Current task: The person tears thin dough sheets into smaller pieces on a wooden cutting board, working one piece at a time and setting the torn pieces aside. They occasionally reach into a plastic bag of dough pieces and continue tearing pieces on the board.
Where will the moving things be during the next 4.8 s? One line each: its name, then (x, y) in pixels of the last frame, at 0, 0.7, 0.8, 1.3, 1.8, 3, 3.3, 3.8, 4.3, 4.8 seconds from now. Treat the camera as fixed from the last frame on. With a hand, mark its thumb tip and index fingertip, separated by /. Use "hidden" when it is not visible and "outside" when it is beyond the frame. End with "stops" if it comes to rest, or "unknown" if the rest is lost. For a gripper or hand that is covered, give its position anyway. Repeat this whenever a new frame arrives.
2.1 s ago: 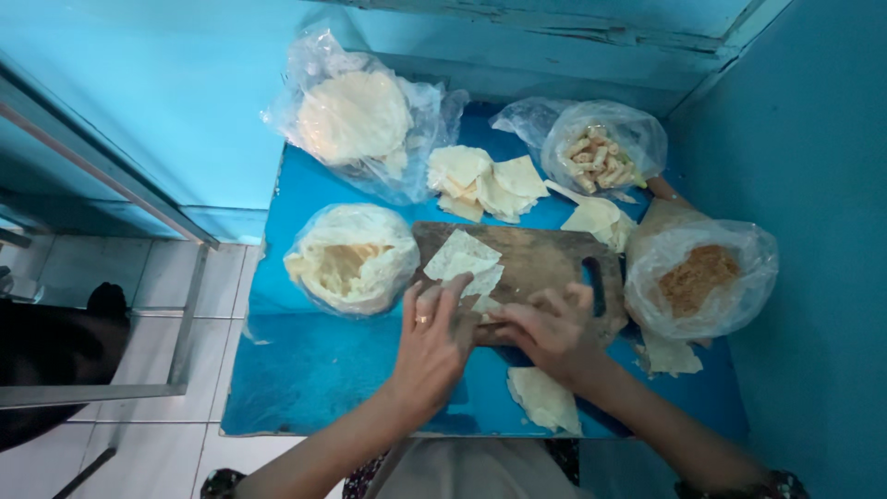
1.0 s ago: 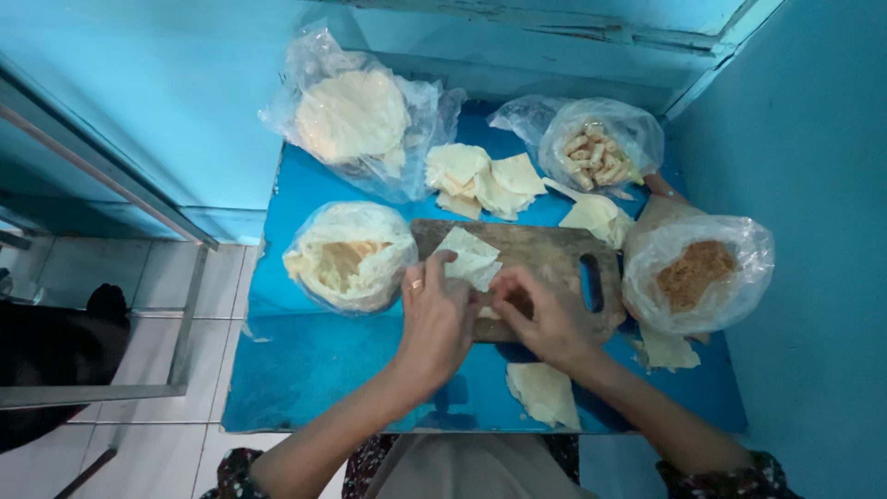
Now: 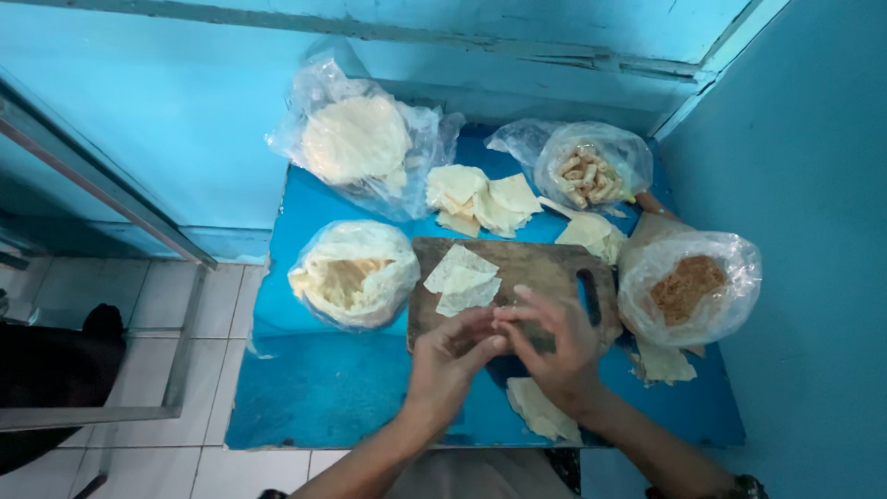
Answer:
small rolled dough piece: (495, 326) (494, 312) (494, 313) (502, 324) (513, 344) (510, 334) (508, 334) hidden hidden hidden
clear plastic bag of dough rolls: (590, 169) (590, 169) (590, 169) (590, 169) (590, 169) (590, 169) (590, 169) (590, 169) (584, 161) (589, 100)
left hand: (499, 339)/(497, 311) (493, 319)/(489, 286) (488, 319)/(486, 288) (500, 329)/(498, 305) (508, 349)/(509, 335) (498, 348)/(502, 337) (491, 353)/(506, 339) (506, 313)/(500, 267) (551, 143)/(537, 135) (555, 46)/(548, 71)
right hand: (509, 327)/(522, 287) (525, 323)/(550, 275) (535, 322)/(552, 274) (531, 340)/(561, 304) (535, 341)/(537, 291) (525, 333)/(534, 282) (512, 333)/(518, 287) (583, 218)/(594, 174) (613, 162)/(645, 86) (658, 89)/(696, 15)

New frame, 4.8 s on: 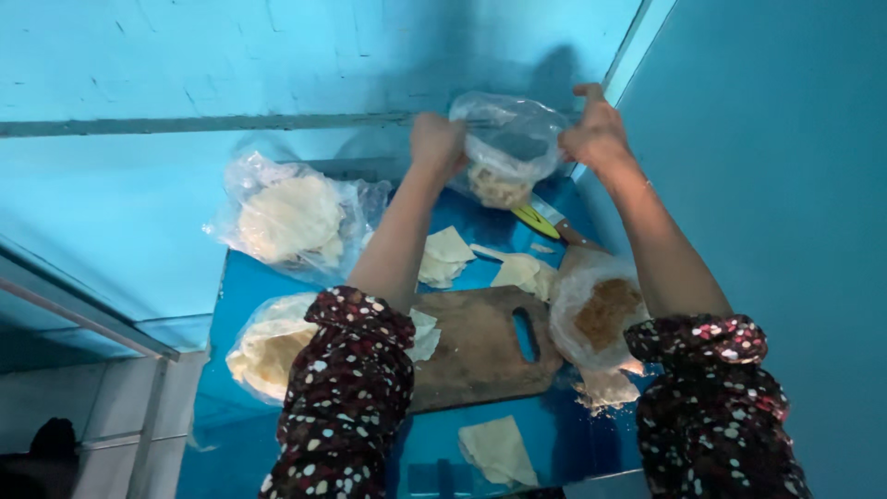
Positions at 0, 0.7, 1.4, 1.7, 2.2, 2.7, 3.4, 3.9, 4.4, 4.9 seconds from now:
clear plastic bag of dough rolls: (506, 152) (493, 181) (501, 194) (506, 209) (494, 209) (496, 212) (491, 208) stops
left hand: (468, 112)/(467, 132) (465, 142)/(454, 154) (459, 145)/(471, 160) (474, 180)/(457, 162) (502, 261)/(500, 254) (469, 206)/(467, 204) (454, 228)/(474, 214) (461, 222)/(476, 214) (463, 224)/(475, 214) (423, 268)/(424, 266)
right hand: (566, 136)/(583, 73) (532, 152)/(564, 101) (531, 144)/(531, 130) (520, 187)/(549, 119) (517, 196)/(506, 193) (493, 201)/(499, 191) (482, 202)/(489, 186) (513, 204)/(509, 181) (507, 218)/(505, 202) (473, 293)/(458, 279)

